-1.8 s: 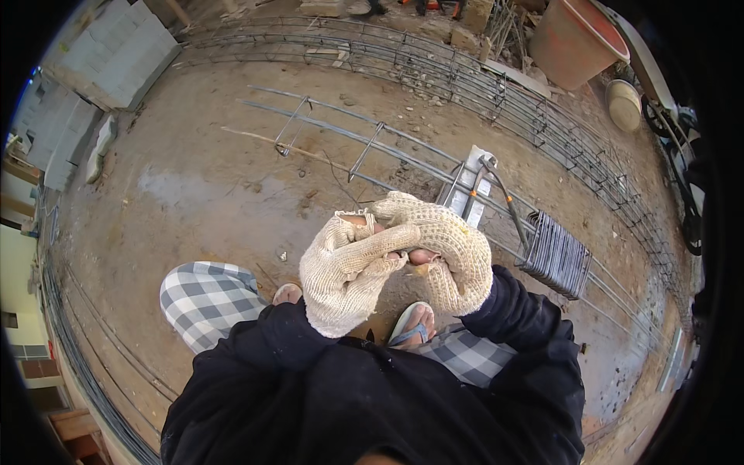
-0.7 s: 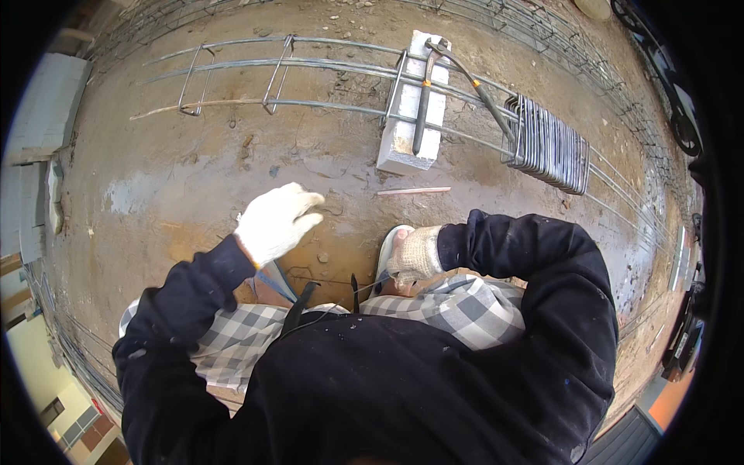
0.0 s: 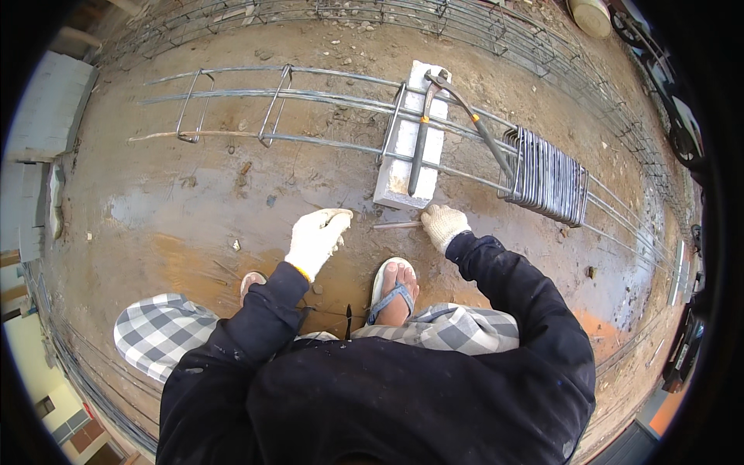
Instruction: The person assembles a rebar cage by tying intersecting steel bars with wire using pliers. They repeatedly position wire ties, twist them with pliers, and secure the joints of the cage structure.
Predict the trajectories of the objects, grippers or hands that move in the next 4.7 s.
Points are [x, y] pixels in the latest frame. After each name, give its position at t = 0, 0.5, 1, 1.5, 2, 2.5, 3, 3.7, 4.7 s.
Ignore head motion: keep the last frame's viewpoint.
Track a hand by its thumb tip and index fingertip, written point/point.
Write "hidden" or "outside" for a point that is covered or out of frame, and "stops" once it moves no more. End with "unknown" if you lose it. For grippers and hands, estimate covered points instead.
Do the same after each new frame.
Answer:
thin pinkish measuring stick: [399, 224] [364, 248] [302, 139] [306, 138] [304, 139] [318, 141] [323, 150] [498, 131] hidden
thin dark tie wire: [355, 214] [321, 193] hidden hidden hidden hidden hidden hidden [384, 156]
left hand: [346, 218]/[350, 215] [314, 186]/[315, 176] [291, 158]/[291, 148] [290, 139]/[296, 135] [285, 139]/[290, 136] [284, 139]/[287, 136] [314, 152]/[321, 147] [363, 270]/[370, 275] [372, 166]/[374, 153]
right hand: [431, 226]/[429, 221] [412, 249]/[415, 239] [347, 147]/[360, 140] [353, 137]/[362, 129] [350, 143]/[353, 137] [378, 165]/[382, 150] [363, 173]/[359, 146] [509, 145]/[518, 132] [392, 132]/[381, 126]

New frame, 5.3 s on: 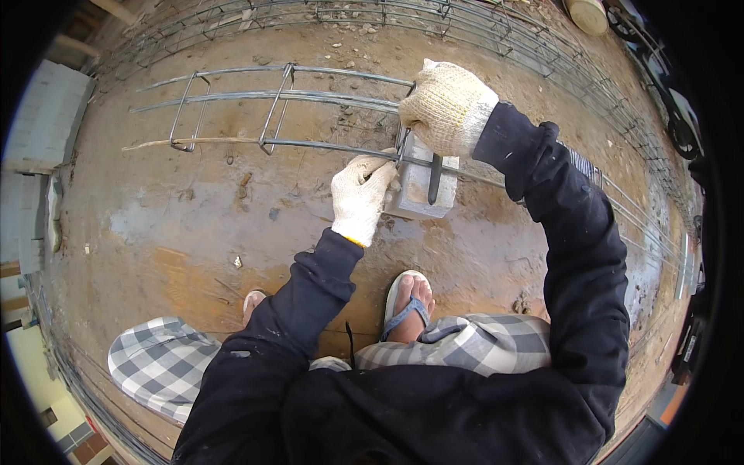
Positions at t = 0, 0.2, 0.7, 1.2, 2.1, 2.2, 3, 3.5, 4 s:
thin dark tie wire: [395, 153] [403, 152] [403, 170] [406, 171] [403, 167] [406, 170] [413, 166] [416, 162] [411, 151]
left hand: [390, 167]/[392, 167] [395, 172]/[397, 170] [394, 169]/[395, 175] [398, 175]/[400, 175] [393, 169]/[397, 174] [394, 167]/[397, 173] [399, 163]/[399, 173] [402, 161]/[399, 180] [405, 159]/[398, 181]
right hand: [423, 124]/[416, 117] [432, 135]/[430, 133] [411, 216]/[411, 207] [433, 203]/[430, 191] [414, 220]/[415, 206] [423, 220]/[421, 199] [429, 186]/[436, 152] [448, 162]/[450, 155] [432, 156]/[432, 151]

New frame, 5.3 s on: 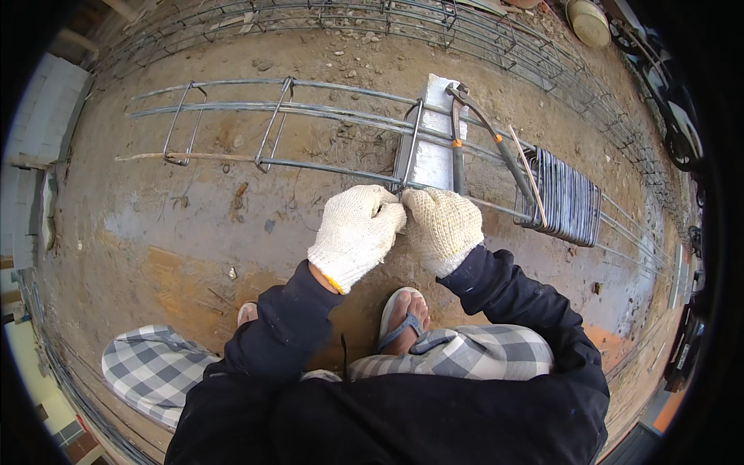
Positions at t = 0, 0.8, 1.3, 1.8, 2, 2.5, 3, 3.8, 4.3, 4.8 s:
pliers with orange-banded black handles: [475, 137] [475, 137] [475, 137] [475, 137] [475, 137] [475, 137] [475, 137] [475, 137] [465, 138] [508, 154]
thin dark tie wire: [400, 198] [412, 216] [408, 208] [418, 239] [415, 248] [412, 237] [392, 205] [368, 218] [368, 218] [364, 292]
left hand: [395, 210]/[394, 217] [394, 200]/[407, 198] [387, 191]/[405, 195] [387, 199]/[399, 206] [386, 206]/[399, 218] [377, 198]/[386, 211] [376, 186]/[380, 201] [322, 249]/[325, 218] [272, 403]/[258, 396] [404, 214]/[404, 221]
right hand: [408, 219]/[411, 207] [406, 216]/[417, 205] [431, 198]/[405, 186] [431, 230]/[413, 218] [439, 232]/[417, 218] [454, 214]/[429, 204] [406, 221]/[401, 213] [484, 177]/[506, 153] [488, 166]/[497, 146] [563, 194]/[560, 152]

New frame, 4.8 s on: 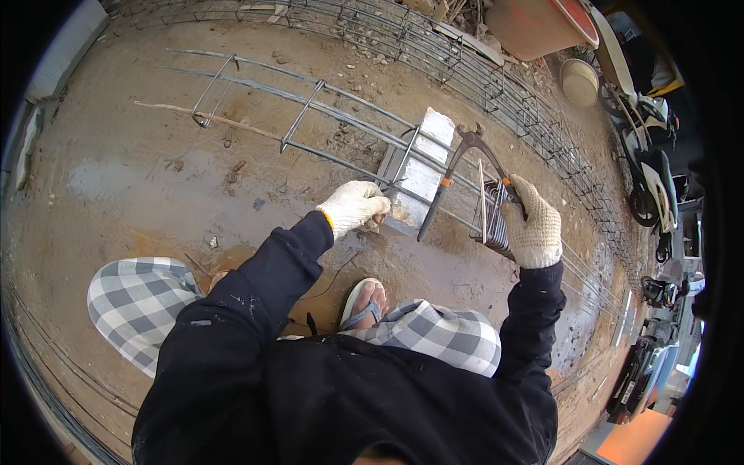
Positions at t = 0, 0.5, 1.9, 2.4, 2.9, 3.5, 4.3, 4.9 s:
pliers with orange-banded black handles: [472, 174] [425, 195] [433, 212] [435, 247] [434, 236] [411, 252] [423, 246] [411, 253]
thin dark tie wire: [346, 262] [387, 254] [399, 255] [393, 288] [384, 275] [372, 278] [371, 275] [365, 279]
left hand: [387, 207]/[384, 213] [407, 233]/[422, 240] [438, 234]/[453, 234] [417, 223]/[423, 232] [415, 209]/[418, 227] [402, 229]/[395, 239] [402, 231]/[395, 239] [395, 231]/[394, 243]
right hand: [508, 208]/[510, 180] [476, 202]/[464, 180] [459, 258]/[457, 223] [433, 292]/[444, 259] [436, 283]/[450, 242] [400, 291]/[428, 255] [425, 296]/[444, 250] [394, 291]/[413, 278]

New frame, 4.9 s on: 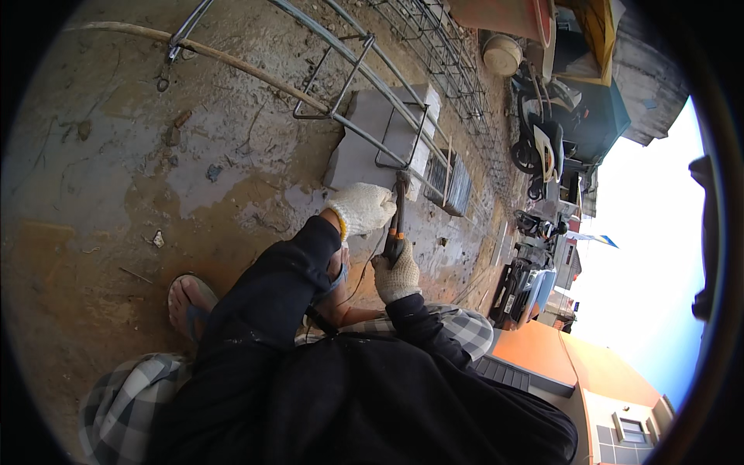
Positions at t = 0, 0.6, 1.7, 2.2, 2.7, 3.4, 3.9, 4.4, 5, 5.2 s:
pliers with orange-banded black handles: [398, 223] [412, 233] [423, 242] [416, 253] [411, 254] [401, 252] [416, 248] [417, 261] [420, 245] [424, 248]
thin dark tie wire: [370, 258] [378, 282] hidden [433, 300] [424, 295] [422, 286] hidden hidden hidden hidden
left hand: [394, 208]/[383, 215] [411, 197]/[417, 214] [436, 206]/[444, 209] [430, 203]/[441, 210] [427, 202]/[439, 211] [420, 199]/[436, 207] [428, 202]/[438, 207] [427, 212]/[438, 214] [433, 208]/[436, 215] [440, 203]/[437, 217]
right hand: [376, 257]/[390, 242] [396, 272]/[390, 268] [397, 302]/[443, 257] [422, 319]/[428, 301] [420, 330]/[422, 310] [412, 326]/[423, 328] [396, 296]/[424, 279] [435, 306]/[450, 290] [397, 290]/[415, 269] [413, 293]/[406, 290]

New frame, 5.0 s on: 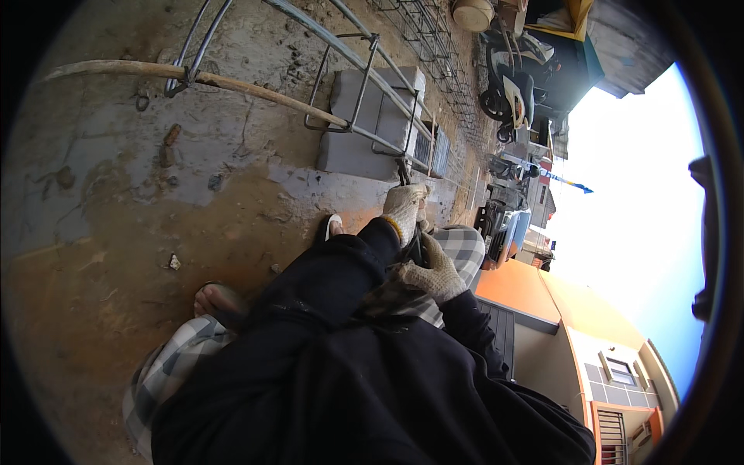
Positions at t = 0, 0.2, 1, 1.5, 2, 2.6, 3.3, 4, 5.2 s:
pliers with orange-banded black handles: [412, 215] [417, 220] [414, 185] [433, 167] [457, 162] [453, 154] [456, 159] stops
thin pinkish measuring stick: [432, 146] [432, 146] [432, 146] [432, 146] [432, 146] [432, 146] [432, 146] [432, 146] [407, 143]
thin dark tie wire: hidden hidden [403, 228] [430, 222] [456, 216] [443, 198] [429, 199] [397, 187] [413, 153]
left hand: [423, 185]/[426, 190] [430, 181]/[427, 192] [430, 186]/[423, 182] [434, 185]/[429, 173] [463, 213]/[454, 211] [443, 201]/[438, 208] [418, 221]/[411, 221] [397, 187]/[394, 197] [405, 181]/[405, 170]
right hand: [400, 263]/[411, 240] [416, 267]/[408, 263] [420, 228]/[414, 210] [434, 186]/[421, 190] [461, 185]/[451, 179] [454, 172]/[453, 156] [447, 176]/[442, 166] [409, 127]/[412, 117] [406, 146]/[402, 138]

